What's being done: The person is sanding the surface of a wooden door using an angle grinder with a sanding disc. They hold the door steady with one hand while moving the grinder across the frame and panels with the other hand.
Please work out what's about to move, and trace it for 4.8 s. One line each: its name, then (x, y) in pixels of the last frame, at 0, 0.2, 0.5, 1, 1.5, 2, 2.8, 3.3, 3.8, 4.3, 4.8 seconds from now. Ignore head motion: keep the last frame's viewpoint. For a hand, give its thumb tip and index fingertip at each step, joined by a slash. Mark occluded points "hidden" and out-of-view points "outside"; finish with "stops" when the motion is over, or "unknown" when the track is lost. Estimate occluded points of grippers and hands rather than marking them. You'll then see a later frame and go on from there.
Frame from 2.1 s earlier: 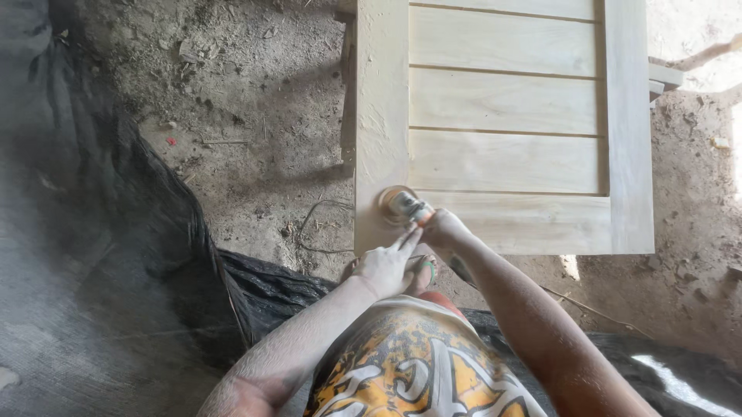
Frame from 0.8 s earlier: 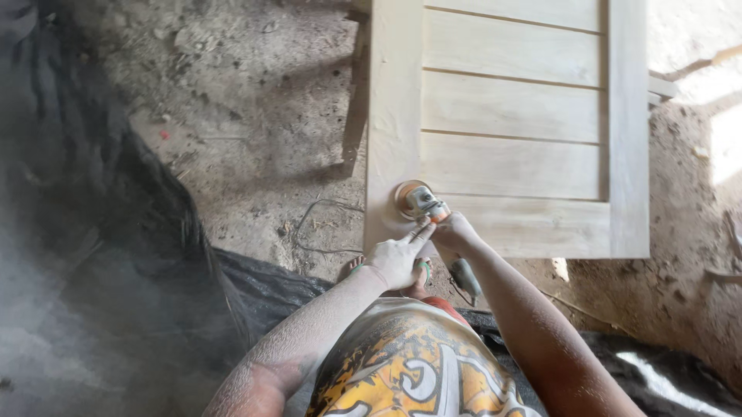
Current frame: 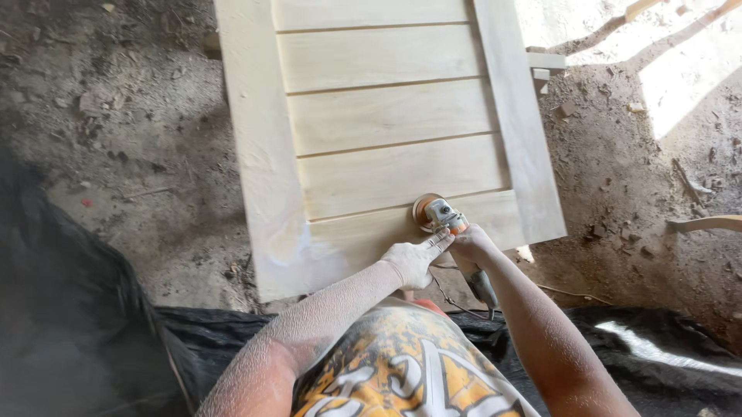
orange and grey angle grinder with sanding disc: (456, 226) (498, 219) (547, 211) (570, 210) (455, 215) (343, 250) (334, 252) (389, 283) (354, 279) (453, 276) (404, 271)
left hand: (425, 276)/(451, 233) (489, 266)/(497, 225) (547, 256)/(551, 218) (577, 243)/(570, 215) (472, 260)/(457, 228) (349, 308)/(334, 271) (326, 321)/(315, 275) outside (283, 333)/(283, 330) (271, 386)/(263, 385) (301, 340)/(297, 332)
right hand: (443, 244)/(456, 244) (481, 235)/(493, 235) (526, 227)/(535, 230) (548, 226)/(553, 229) (452, 244)/(456, 233) (353, 266)/(365, 253) (342, 263)/(355, 258) (379, 305)/(386, 294) (347, 304)/(358, 291) (435, 296)/(447, 291) (390, 292)/(405, 282)

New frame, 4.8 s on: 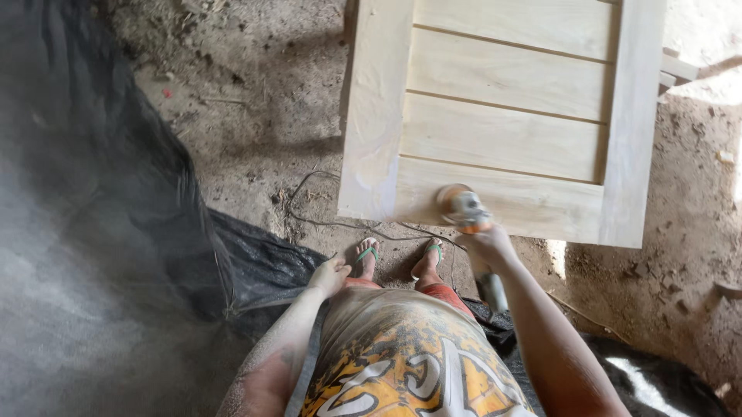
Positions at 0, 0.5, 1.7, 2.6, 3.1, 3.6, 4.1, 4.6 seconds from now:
orange and grey angle grinder with sanding disc: (475, 227) (390, 218) (386, 191) (378, 193) (382, 189) (393, 167) (467, 188) (566, 209)
left hand: (348, 267)/(343, 261) (298, 339)/(287, 334) (377, 371)/(378, 368) (356, 366)/(355, 362) (352, 354)/(349, 353) (353, 362)/(349, 360) (407, 292)/(395, 270) (505, 285)/(490, 244)
right hand: (457, 242)/(470, 238) (388, 240)/(399, 226) (391, 212)/(389, 201) (382, 215)/(384, 201) (386, 213)/(382, 204) (389, 188)/(384, 188) (471, 189)/(449, 177) (579, 208)/(550, 190)

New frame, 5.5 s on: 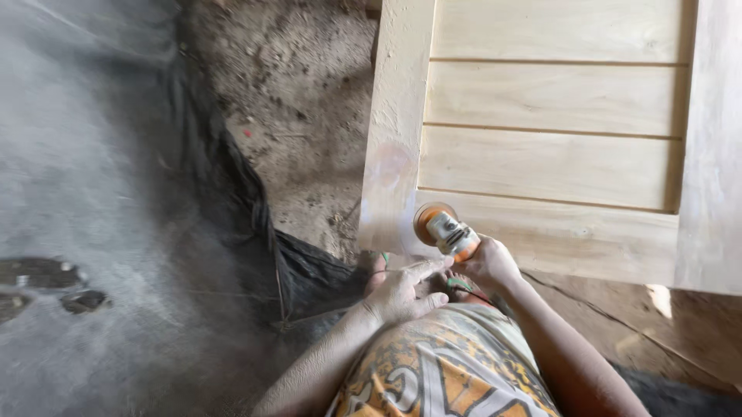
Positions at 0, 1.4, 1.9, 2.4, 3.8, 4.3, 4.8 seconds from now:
orange and grey angle grinder with sanding disc: (464, 247) (419, 241) (434, 257) (415, 259) (384, 189) (382, 257) (482, 280)
left hand: (443, 302)/(447, 261) (367, 275)/(404, 243) (385, 288)/(421, 259) (363, 293)/(401, 265) (349, 234)/(370, 194) (339, 298)/(366, 267) (431, 306)/(465, 289)
right hand: (450, 266)/(459, 250) (407, 253)/(416, 260) (422, 261)/(427, 267) (399, 270)/(414, 270) (372, 208)/(392, 210) (370, 267)/(385, 262) (458, 288)/(475, 290)

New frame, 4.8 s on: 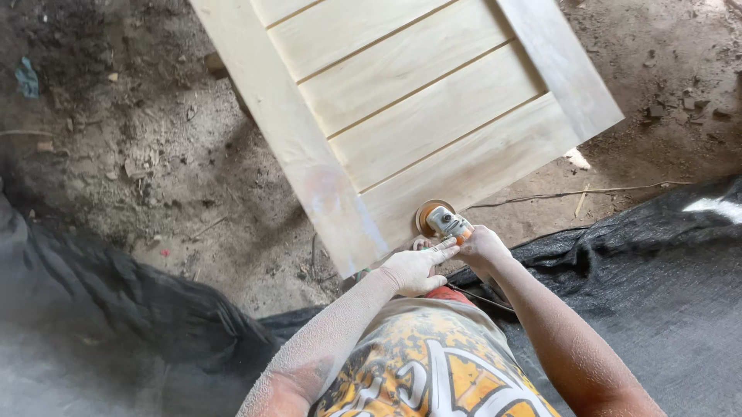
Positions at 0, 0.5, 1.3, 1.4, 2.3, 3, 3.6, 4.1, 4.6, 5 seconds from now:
orange and grey angle grinder with sanding disc: (460, 233) (550, 179) (426, 229) (413, 234) (558, 141) (566, 128) (418, 208) (440, 210) (568, 147) (631, 120)
left hand: (439, 281)/(453, 248) (531, 224)/(549, 186) (444, 279)/(435, 239) (433, 283)/(424, 240) (554, 180)/(580, 141) (576, 171)/(590, 125) (450, 255)/(427, 213) (456, 267)/(449, 220) (569, 194)/(585, 150) (631, 155)/(657, 117)
right hand: (447, 252)/(461, 244) (530, 201)/(542, 202) (424, 246)/(435, 236) (414, 248)/(416, 240) (543, 160)/(545, 157) (553, 159)/(553, 157) (422, 226)/(435, 222) (441, 227)/(448, 219) (558, 166)/(561, 166) (610, 141)/(612, 140)

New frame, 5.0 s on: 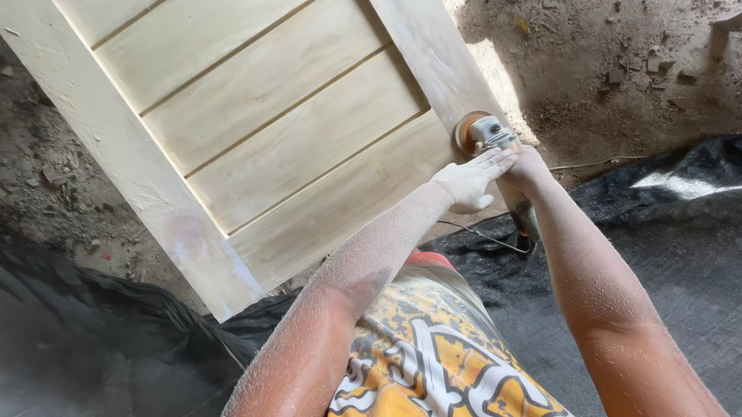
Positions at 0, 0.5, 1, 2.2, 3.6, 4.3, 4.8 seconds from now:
orange and grey angle grinder with sanding disc: (503, 148) (432, 210) (274, 283) (478, 187) (263, 247) (331, 214) (457, 136)
left hand: (487, 198)/(515, 156) (415, 271)/(437, 226) (276, 356)/(269, 304) (461, 242)/(486, 203) (277, 313)/(250, 271) (323, 283)/(322, 235) (445, 192)/(464, 145)
right hand: (492, 164)/(498, 160) (428, 228)/(428, 220) (292, 293)/(299, 277) (471, 202)/(472, 199) (289, 253)/(296, 246) (344, 225)/(353, 217) (453, 158)/(463, 154)

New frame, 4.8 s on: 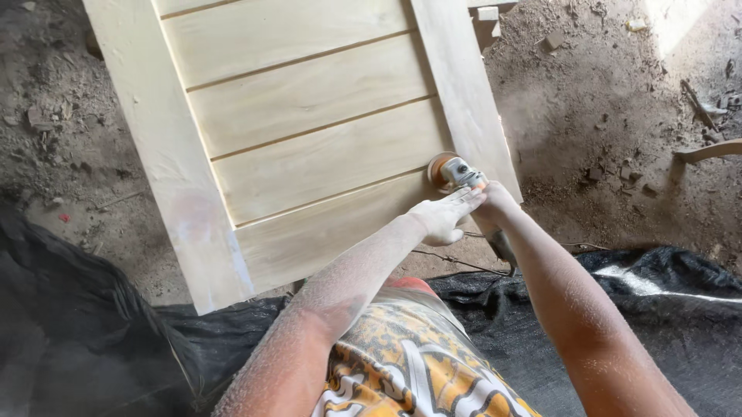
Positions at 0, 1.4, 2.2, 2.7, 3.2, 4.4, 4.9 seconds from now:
orange and grey angle grinder with sanding disc: (475, 183) (248, 261) (410, 232) (526, 196) (411, 244) (248, 314) (299, 296)
left hand: (459, 229)/(485, 192) (246, 327)/(223, 285) (384, 293)/(410, 250) (506, 234)/(536, 201) (401, 306)/(410, 260) (263, 360)/(270, 344) (312, 350)/(308, 329)
right hand: (462, 202)/(471, 201) (278, 266)/(286, 259) (409, 245)/(412, 240) (506, 214)/(512, 209) (405, 264)/(421, 252) (458, 399)/(445, 393) outside/(445, 406)

